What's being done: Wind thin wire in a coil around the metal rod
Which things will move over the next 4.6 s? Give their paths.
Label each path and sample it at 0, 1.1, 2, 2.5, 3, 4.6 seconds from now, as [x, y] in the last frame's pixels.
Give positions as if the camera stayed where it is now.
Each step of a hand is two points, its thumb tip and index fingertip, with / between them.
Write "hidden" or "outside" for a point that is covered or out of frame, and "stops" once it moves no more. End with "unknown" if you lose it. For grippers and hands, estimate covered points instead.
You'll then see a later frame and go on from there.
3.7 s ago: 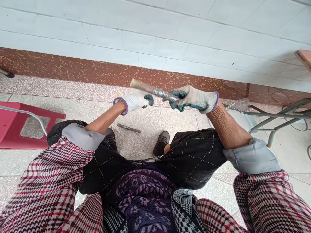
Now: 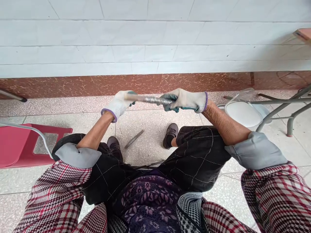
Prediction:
metal rod with shiny wire coil: [152, 100] [156, 119] [159, 101] [160, 93] [150, 91] hidden
short dark rod spool of wire: [135, 138] [133, 140] [138, 140] [141, 141] [143, 137] [146, 131]
left hand: [134, 100]/[138, 100] [139, 108]/[141, 108] [147, 112]/[149, 111] [146, 110]/[148, 110] [146, 109]/[151, 108] [141, 109]/[145, 109]
right hand: [164, 112]/[158, 107] [169, 120]/[165, 116] unknown

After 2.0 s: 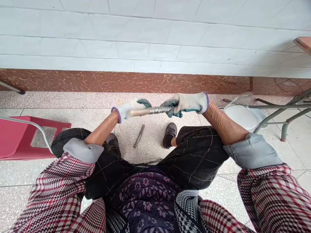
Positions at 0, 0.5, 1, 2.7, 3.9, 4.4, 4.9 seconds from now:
metal rod with shiny wire coil: [160, 100] [162, 92] [153, 89] hidden [154, 88] [160, 98] [156, 103]
short dark rod spool of wire: [139, 136] [144, 137] [145, 134] [148, 128] [146, 123] stops
left hand: [148, 110]/[150, 109] [148, 108]/[150, 108] [148, 107]/[153, 106] [142, 107]/[146, 107] [149, 110]/[154, 110] unknown

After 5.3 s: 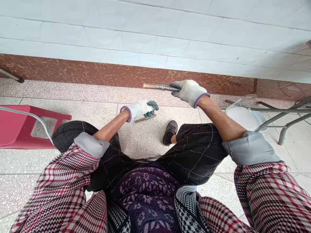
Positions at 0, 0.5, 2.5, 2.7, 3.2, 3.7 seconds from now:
metal rod with shiny wire coil: [163, 87] [162, 100] [164, 89] [162, 82] [157, 85] [153, 84]
short dark rod spool of wire: [145, 118] [146, 117] [139, 116] stops
left hand: [152, 111]/[157, 110] [152, 104]/[155, 105] [150, 102]/[155, 102] [152, 103]/[157, 103] [152, 96]/[155, 91] [151, 92]/[152, 93]
right hand: [173, 95]/[169, 91] [176, 106]/[171, 103] [175, 100]/[171, 96] [172, 93]/[167, 88] [166, 94]/[165, 92] [161, 102]/[162, 98]

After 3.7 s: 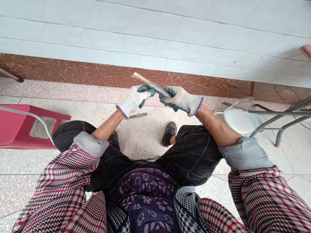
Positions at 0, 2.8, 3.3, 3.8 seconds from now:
metal rod with shiny wire coil: [153, 85] hidden [161, 101] [165, 81]
short dark rod spool of wire: [138, 115] [135, 124] [132, 125] [135, 123]
left hand: [151, 93]/[152, 94] [149, 104]/[152, 106] [152, 111]/[155, 111] [154, 109]/[158, 109]

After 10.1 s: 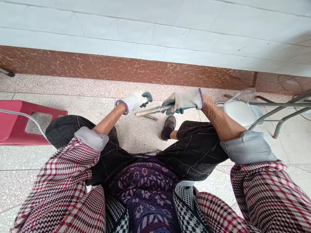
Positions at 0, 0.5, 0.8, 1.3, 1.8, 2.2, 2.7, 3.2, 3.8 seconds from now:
metal rod with shiny wire coil: hidden [161, 77] [160, 74] [160, 68] [182, 58] [204, 46] [188, 61] [167, 81] [181, 69]
short dark rod spool of wire: [149, 116] [143, 117] [139, 116] [138, 114] [136, 116] [135, 121] [131, 121] stops
left hand: [147, 101]/[151, 102] [152, 106]/[157, 107] [147, 101]/[151, 100] [153, 102]/[159, 103] [153, 99]/[158, 100] [154, 102]/[158, 103] [153, 99]/[154, 101] [142, 91]/[148, 92] [150, 107]/[151, 108]

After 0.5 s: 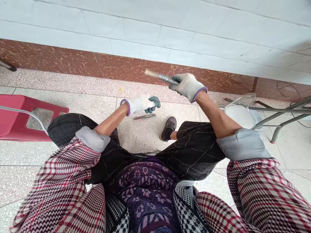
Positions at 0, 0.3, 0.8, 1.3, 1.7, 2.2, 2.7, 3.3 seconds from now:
metal rod with shiny wire coil: [164, 78] [164, 75] [164, 69] [186, 60] [208, 49] [192, 63] [172, 82] [184, 71]
short dark rod spool of wire: [144, 116] [141, 115] [140, 114] [137, 116] [136, 121] [133, 121] stops
left hand: [154, 106]/[159, 108] [150, 101]/[153, 100] [155, 103]/[161, 103] [155, 99]/[160, 101] [156, 103]/[160, 104] [156, 99]/[157, 102] [144, 91]/[150, 92] [151, 107]/[153, 108]

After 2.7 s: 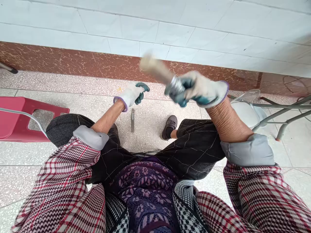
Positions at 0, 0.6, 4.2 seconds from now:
metal rod with shiny wire coil: [170, 80] [184, 69] hidden
short dark rod spool of wire: [133, 120] [132, 122] [139, 114]
left hand: [143, 90]/[150, 91] [151, 106]/[153, 108] [149, 100]/[153, 99]
right hand: [170, 107]/[167, 96] [186, 83]/[189, 82] unknown

